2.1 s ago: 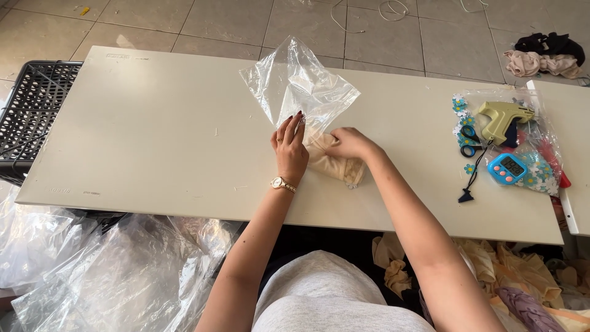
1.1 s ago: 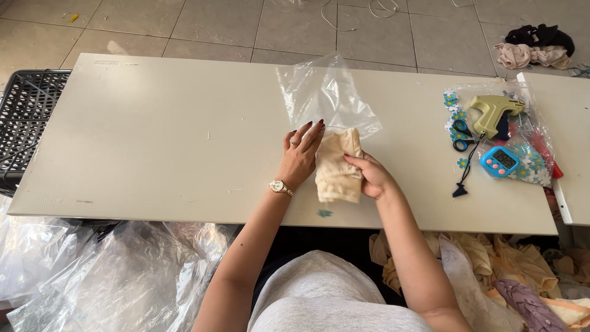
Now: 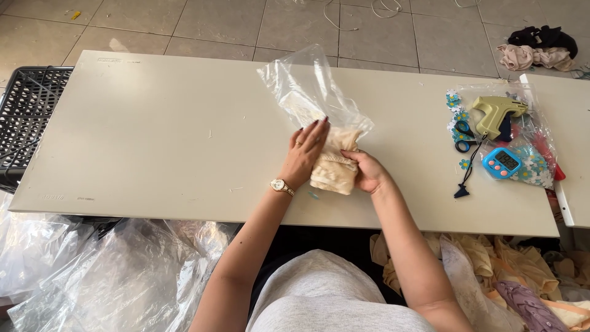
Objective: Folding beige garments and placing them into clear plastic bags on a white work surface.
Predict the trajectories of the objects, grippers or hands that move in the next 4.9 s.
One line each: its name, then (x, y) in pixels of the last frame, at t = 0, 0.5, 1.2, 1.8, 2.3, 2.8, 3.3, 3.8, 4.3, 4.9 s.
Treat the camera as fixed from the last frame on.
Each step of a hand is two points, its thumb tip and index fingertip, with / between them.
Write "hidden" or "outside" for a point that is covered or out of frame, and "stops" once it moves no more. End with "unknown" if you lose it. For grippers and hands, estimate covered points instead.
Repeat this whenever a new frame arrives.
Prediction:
clear plastic zip bag: (313, 94) (333, 100) (339, 106) (339, 109) (336, 108) (334, 131) (332, 148) (332, 152) stops
folded beige garment: (336, 161) (353, 138) (344, 126) (341, 128) (336, 129) (321, 122) (319, 119) (324, 120) stops
left hand: (320, 145)/(329, 128) (325, 154)/(339, 140) (325, 156)/(340, 143) (332, 156)/(346, 148) (330, 164)/(348, 157) (333, 190)/(358, 182) (336, 209)/(357, 197) (320, 212)/(341, 207) (330, 131)/(325, 104) (323, 124)/(312, 103)
right hand: (338, 149)/(331, 149) (355, 130)/(354, 125) (339, 149)/(357, 138) (336, 153)/(341, 134) (342, 143)/(338, 118) (305, 143)/(318, 117) (318, 123)/(314, 103) (316, 192)/(319, 162) (348, 112)/(353, 92) (345, 112)/(356, 99)

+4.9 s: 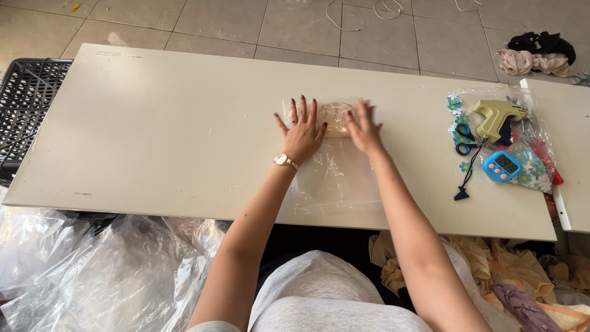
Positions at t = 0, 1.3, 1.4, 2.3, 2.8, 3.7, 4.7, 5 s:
clear plastic zip bag: (332, 155) (336, 147) (335, 147) (334, 148) (332, 145) (335, 144) (326, 133) (324, 132)
folded beige garment: (325, 120) (325, 120) (325, 120) (321, 115) (315, 111) (318, 108) (317, 98) (317, 99)
left hand: (325, 123)/(315, 101) (353, 185)/(356, 177) (354, 187)/(358, 179) (306, 139)/(295, 119) (308, 139)/(295, 118) (306, 145)/(306, 132) (290, 108)/(274, 86) (326, 125)/(318, 96)
right hand: (347, 111)/(359, 98) (313, 168)/(324, 141) (309, 162)/(322, 132) (316, 148)/(316, 113) (311, 133)/(314, 106) (312, 138)/(307, 130) (318, 170)/(328, 145) (332, 207)/(329, 208)

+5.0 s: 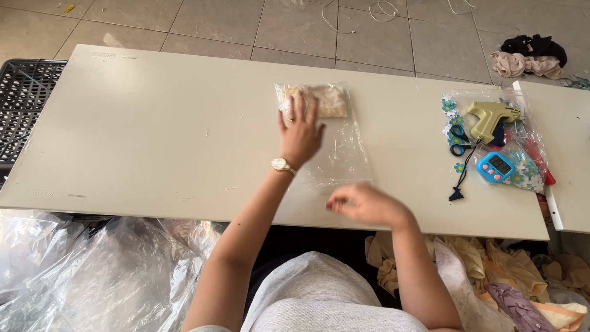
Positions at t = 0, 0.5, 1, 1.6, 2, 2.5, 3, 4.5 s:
pale yellow underwear: hidden hidden hidden (478, 259) (473, 260) (544, 225) (391, 140) (370, 103)
left hand: (323, 127)/(315, 97) (331, 139)/(326, 115) (335, 141)/(333, 115) (339, 144)/(338, 120) (335, 142)/(331, 120) (324, 136)/(326, 122) (323, 128)/(331, 124) (290, 96)/(292, 91)
right hand: (330, 208)/(327, 209) (335, 167)/(340, 146) (470, 195)/(474, 180) (506, 257)/(512, 271) (476, 263)/(479, 275) (572, 212)/(571, 228) (427, 111)/(419, 118) (454, 105)/(457, 96)

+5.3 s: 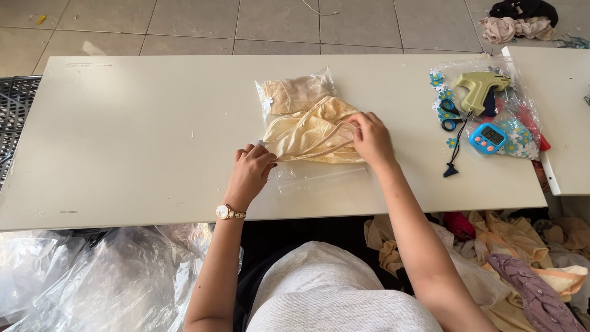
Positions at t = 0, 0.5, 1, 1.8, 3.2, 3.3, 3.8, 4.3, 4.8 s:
pale yellow underwear: (313, 134) (323, 153) (323, 148) (333, 104) (308, 140) (309, 140) (312, 149) (301, 157) (301, 158)
left hand: (275, 165)/(274, 162) (282, 193)/(280, 181) (268, 174)/(278, 173) (252, 77)/(267, 48) (265, 184)/(258, 176) (266, 183)/(258, 176) (262, 174)/(251, 169) (242, 142)/(233, 132) (278, 176)/(277, 169)
right hand: (357, 131)/(349, 122) (372, 201)/(371, 195) (381, 182)/(370, 186) (416, 80)/(403, 61) (358, 198)/(356, 190) (358, 198)/(356, 192) (353, 212)/(353, 211) (315, 223)/(303, 212) (363, 155)/(366, 147)

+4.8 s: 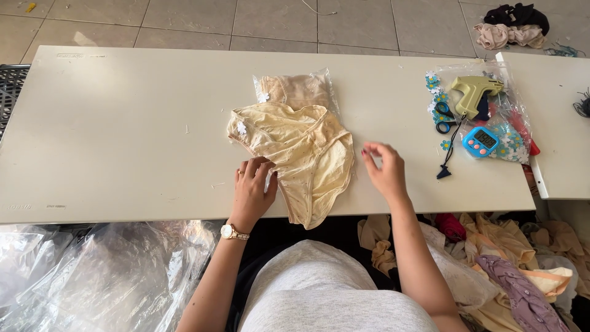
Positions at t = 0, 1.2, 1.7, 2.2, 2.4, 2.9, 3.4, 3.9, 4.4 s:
pale yellow underwear: (298, 157) (288, 162) (283, 161) (304, 147) (303, 148) (305, 146) (306, 146) (311, 145) (311, 145)
left hand: (274, 174)/(273, 167) (264, 166)/(261, 156) (269, 142)/(266, 124) (286, 116)/(287, 99) (282, 120)/(284, 108) stops
right hand: (360, 155)/(363, 148) (286, 141)/(288, 135) (287, 162)/(282, 142) (307, 141)/(312, 126) (309, 142)/(315, 121) (310, 145)/(317, 127) (311, 151)/(316, 129) (319, 220)/(319, 191) (333, 197)/(328, 186)

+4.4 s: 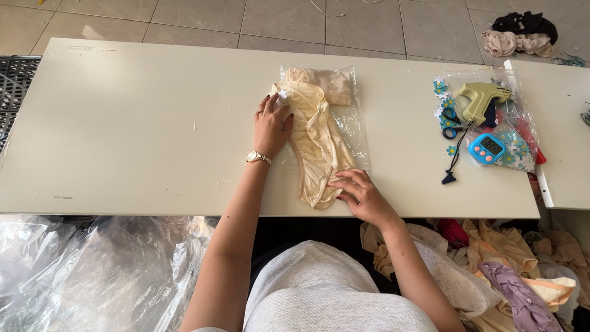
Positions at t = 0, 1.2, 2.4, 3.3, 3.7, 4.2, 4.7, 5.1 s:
pale yellow underwear: (316, 145) (314, 139) (339, 130) (330, 137) (341, 62) (317, 123) (315, 127) (314, 127)
left hand: (291, 118)/(289, 109) (281, 110)/(283, 104) (259, 102)/(259, 98) (267, 78)/(264, 84) outside/(255, 4) (268, 156)/(265, 155) (263, 149)/(261, 152) (265, 142)/(259, 147)
right hand: (337, 197)/(331, 187) (339, 141)/(334, 145) (397, 120)/(396, 118) (425, 100)/(426, 108) (450, 23)/(436, 15) (370, 173)/(366, 168) (370, 162)/(369, 160) (367, 155)/(366, 152)

